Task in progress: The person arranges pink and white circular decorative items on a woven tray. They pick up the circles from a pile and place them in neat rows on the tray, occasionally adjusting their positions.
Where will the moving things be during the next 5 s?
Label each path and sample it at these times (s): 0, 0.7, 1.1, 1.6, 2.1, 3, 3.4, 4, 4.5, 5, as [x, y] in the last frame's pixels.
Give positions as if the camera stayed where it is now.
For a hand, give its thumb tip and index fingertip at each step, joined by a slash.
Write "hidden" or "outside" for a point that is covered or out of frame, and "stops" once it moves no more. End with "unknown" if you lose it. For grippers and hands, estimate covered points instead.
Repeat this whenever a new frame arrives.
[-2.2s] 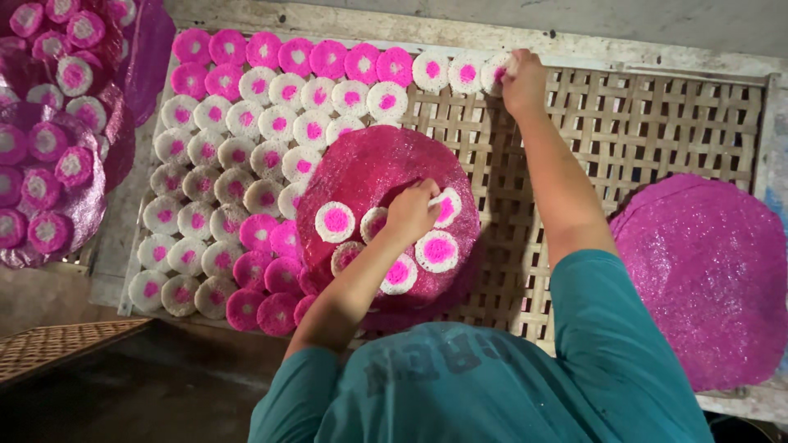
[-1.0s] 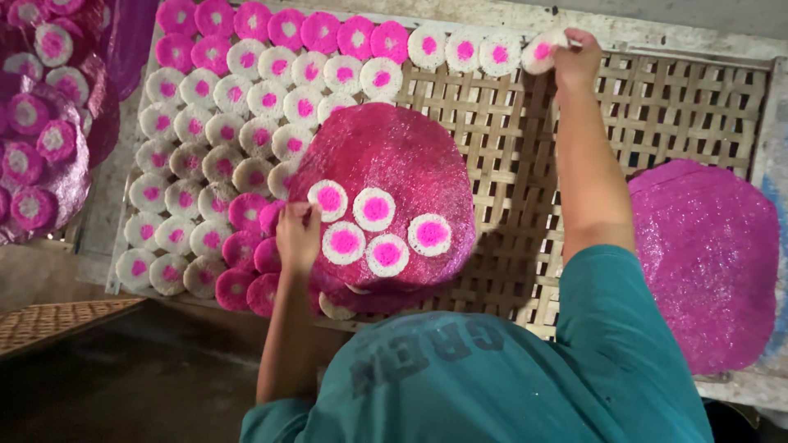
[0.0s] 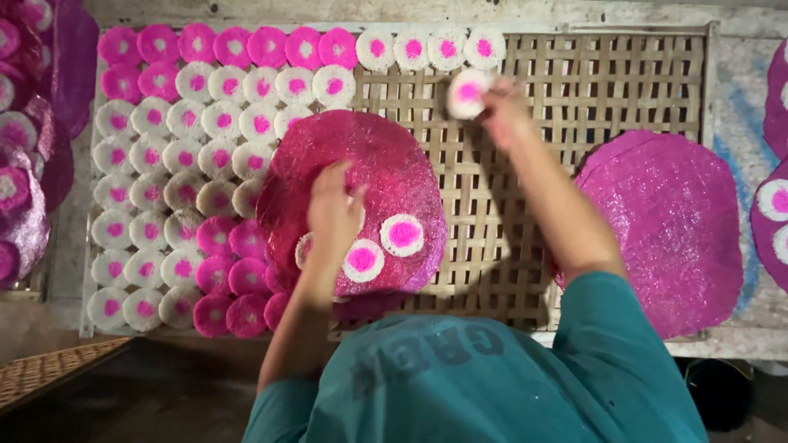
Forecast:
white disc with pink center: [468, 94] [511, 45] stops
white disc with pink center: [353, 214] [366, 201] [485, 110] [542, 51] [544, 44] stops
white disc with pink center: [401, 235] [401, 235] [405, 225] [391, 239] [433, 152] [582, 44] stops
white disc with pink center: [362, 260] [362, 260] [362, 260] [362, 260] [362, 260] [373, 252] [532, 84] [610, 45] [631, 37] [631, 37]
white disc with pink center: [309, 251] [309, 251] [309, 251] [309, 251] [309, 251] [309, 251] [309, 251] [308, 261] [434, 147] [671, 40]
left hand: [361, 186]/[347, 162] [367, 198]/[361, 193] [417, 215]/[411, 189] [385, 241]/[384, 227] [442, 179]/[432, 152] [375, 247]/[364, 239] [489, 151]/[489, 118] [304, 277]/[287, 246] [444, 169]/[428, 132] [332, 149]/[290, 114]
right hand: [480, 90]/[479, 76] [464, 91]/[466, 88] [514, 95]/[496, 93] [550, 46]/[559, 28] [437, 139]/[424, 143] [527, 71]/[519, 73] [535, 77]/[538, 68] [603, 27]/[615, 9] [443, 130]/[426, 130] [678, 43]/[691, 26]

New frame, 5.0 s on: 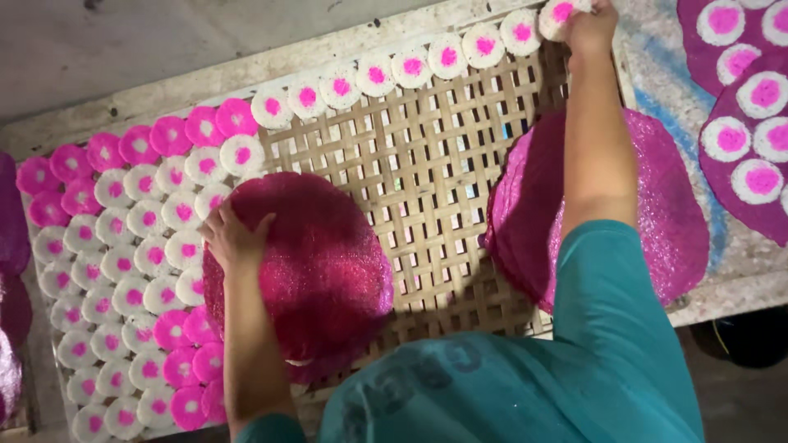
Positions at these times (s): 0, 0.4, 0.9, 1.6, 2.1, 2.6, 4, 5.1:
white disc with pink center: [564, 16] [555, 3] stops
white disc with pink center: hidden hidden hidden [297, 216] [550, 35] outside hidden outside
white disc with pink center: hidden hidden [314, 251] [314, 251] [328, 219] [325, 229] [296, 112] [286, 114]
white disc with pink center: hidden hidden [265, 266] [265, 266] [265, 266] [265, 266] [289, 214] [314, 103]
white disc with pink center: hidden hidden [351, 266] [351, 266] [351, 266] [351, 266] [351, 266] [344, 185]
round dark red plastic sheet: [299, 265] [301, 265] [453, 166] [565, 175] stops
left hand: [274, 217]/[222, 198] [243, 206]/[223, 191] [309, 157]/[283, 122] [306, 213]/[277, 191] [342, 222]/[328, 194] [316, 238]/[306, 229] [310, 202]/[297, 194] [365, 184]/[359, 180]
right hand: [572, 16]/outside [540, 24]/outside [519, 147]/[533, 141] [426, 205]/[421, 194] [538, 43]/[551, 29] outside [326, 124]/[331, 113] [361, 106]/[362, 97]

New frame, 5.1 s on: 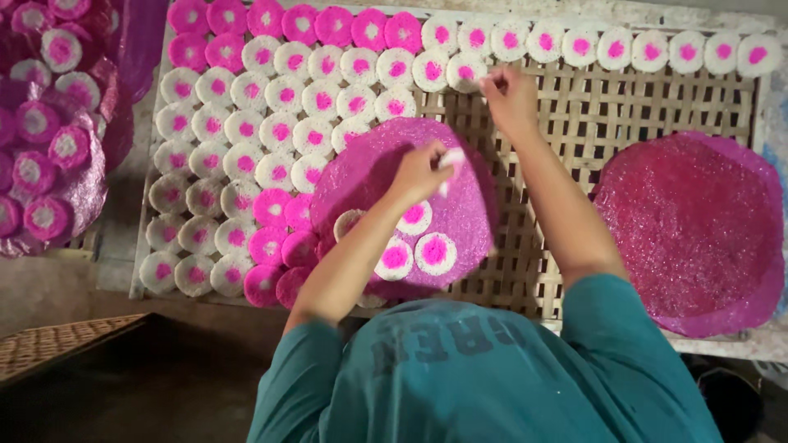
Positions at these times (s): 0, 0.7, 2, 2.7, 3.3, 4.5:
white disc with pink center: [449, 166] [496, 76] [484, 74] stops
white disc with pink center: [414, 215] [416, 222] [526, 75] [510, 75] stops
white disc with pink center: [351, 226] [351, 226] [370, 214] [548, 80] [538, 78] [538, 78]
white disc with pink center: [435, 252] [435, 252] [435, 252] [421, 256] [460, 152] [560, 83]
white disc with pink center: [394, 258] [394, 258] [394, 258] [394, 258] [394, 258] [477, 148]
left hand: [453, 170]/[447, 163] [415, 224]/[412, 199] [370, 208]/[365, 204] [419, 258]/[423, 233] [476, 179]/[467, 163] [476, 197]/[462, 163]
right hand: [478, 89]/[484, 80] [501, 78]/[506, 55] [530, 73]/[541, 63] [555, 83]/[563, 66] [481, 145]/[466, 158] [489, 148]/[478, 144]

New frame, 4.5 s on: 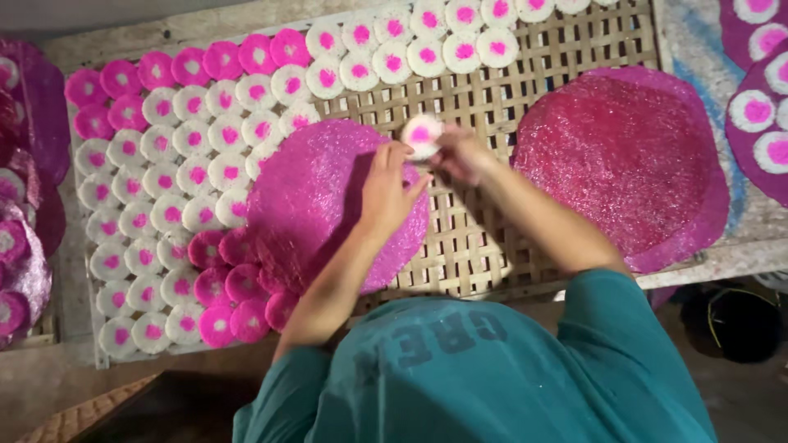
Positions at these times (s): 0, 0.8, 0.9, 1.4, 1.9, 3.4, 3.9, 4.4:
white disc with pink center: [421, 135] [533, 43] [533, 43] [533, 43] hidden hidden hidden hidden
round pink plastic sheet: [337, 207] [341, 197] [375, 188] [657, 175] [649, 154] [304, 126] [221, 145] [97, 173]
stack of magenta plastic sheets: [696, 234] [696, 234] [696, 234] [696, 234] [658, 174] [293, 158] [201, 177] [60, 206]
left hand: [427, 184]/[406, 155] [410, 195]/[405, 188] [442, 200]/[434, 188] [450, 233]/[446, 211] [430, 234]/[422, 214] [150, 395]/[139, 390] [153, 349]/[148, 341] outside
right hand: [430, 133]/[420, 132] [454, 100]/[440, 107] [432, 155]/[424, 155] [697, 201]/[722, 193] [706, 185]/[763, 202] [370, 94]/[374, 73] unknown

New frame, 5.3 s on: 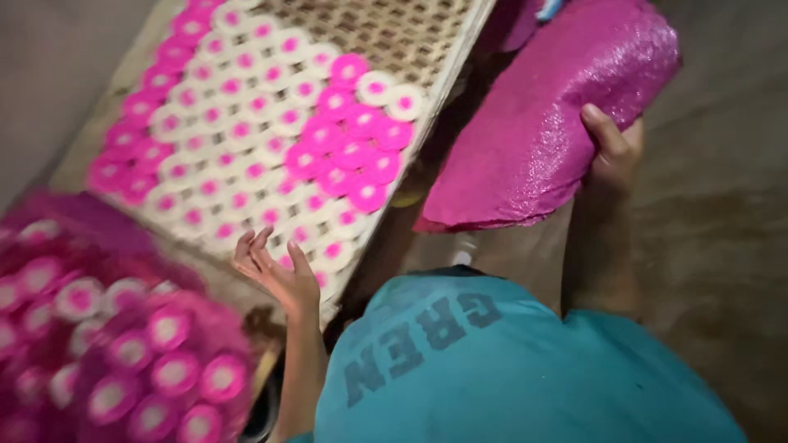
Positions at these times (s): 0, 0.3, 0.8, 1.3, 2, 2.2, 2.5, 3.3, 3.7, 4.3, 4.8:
round pink plastic sheet: [554, 123] [669, 107] [645, 115] outside [569, 10] [569, 10] hidden hidden hidden hidden hidden
stack of magenta plastic sheets: [554, 129] [666, 113] [642, 120] outside [569, 10] [569, 10] hidden hidden hidden hidden hidden
pink plastic sheet with pink discs: [166, 375] [166, 375] [166, 375] [166, 375] [166, 375] [166, 375] [166, 375] [166, 375] [183, 341] [134, 395] [24, 390]
left hand: [294, 245]/[273, 233] [436, 166]/[423, 148] [510, 73]/[503, 58] outside [532, 51]/[522, 40] [508, 109]/[497, 101] [461, 281]/[448, 280] [312, 385]/[298, 391] [209, 375]/[185, 394] [103, 422]/[98, 420] outside
right hand: [591, 113]/[598, 77] [683, 116]/[702, 93] [660, 105]/[672, 95] outside [591, 36]/[590, 23] [546, 84]/[531, 77] [461, 235]/[442, 241] [229, 270]/[220, 270] [203, 261]/[180, 246] [119, 295]/[122, 294] [16, 305]/[22, 295]

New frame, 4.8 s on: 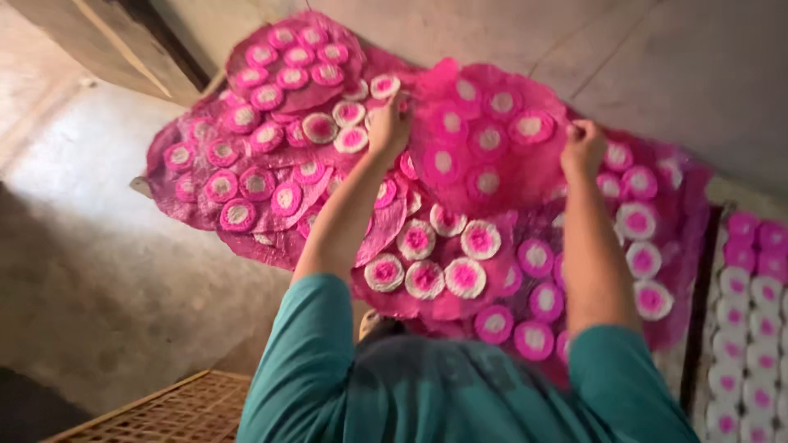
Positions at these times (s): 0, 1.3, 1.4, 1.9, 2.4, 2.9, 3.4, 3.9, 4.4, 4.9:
pink plastic sheet with pink discs: [486, 138] outside outside outside outside outside stops
pink disc with white center: hidden [686, 408] outside outside outside outside outside outside outside outside
left hand: [412, 103]/[410, 92] [629, 376]/[630, 370] [645, 409]/[649, 403] outside outside outside outside outside outside outside/[781, 413]
right hand: [565, 109]/[572, 112] outside outside outside outside outside outside outside outside outside

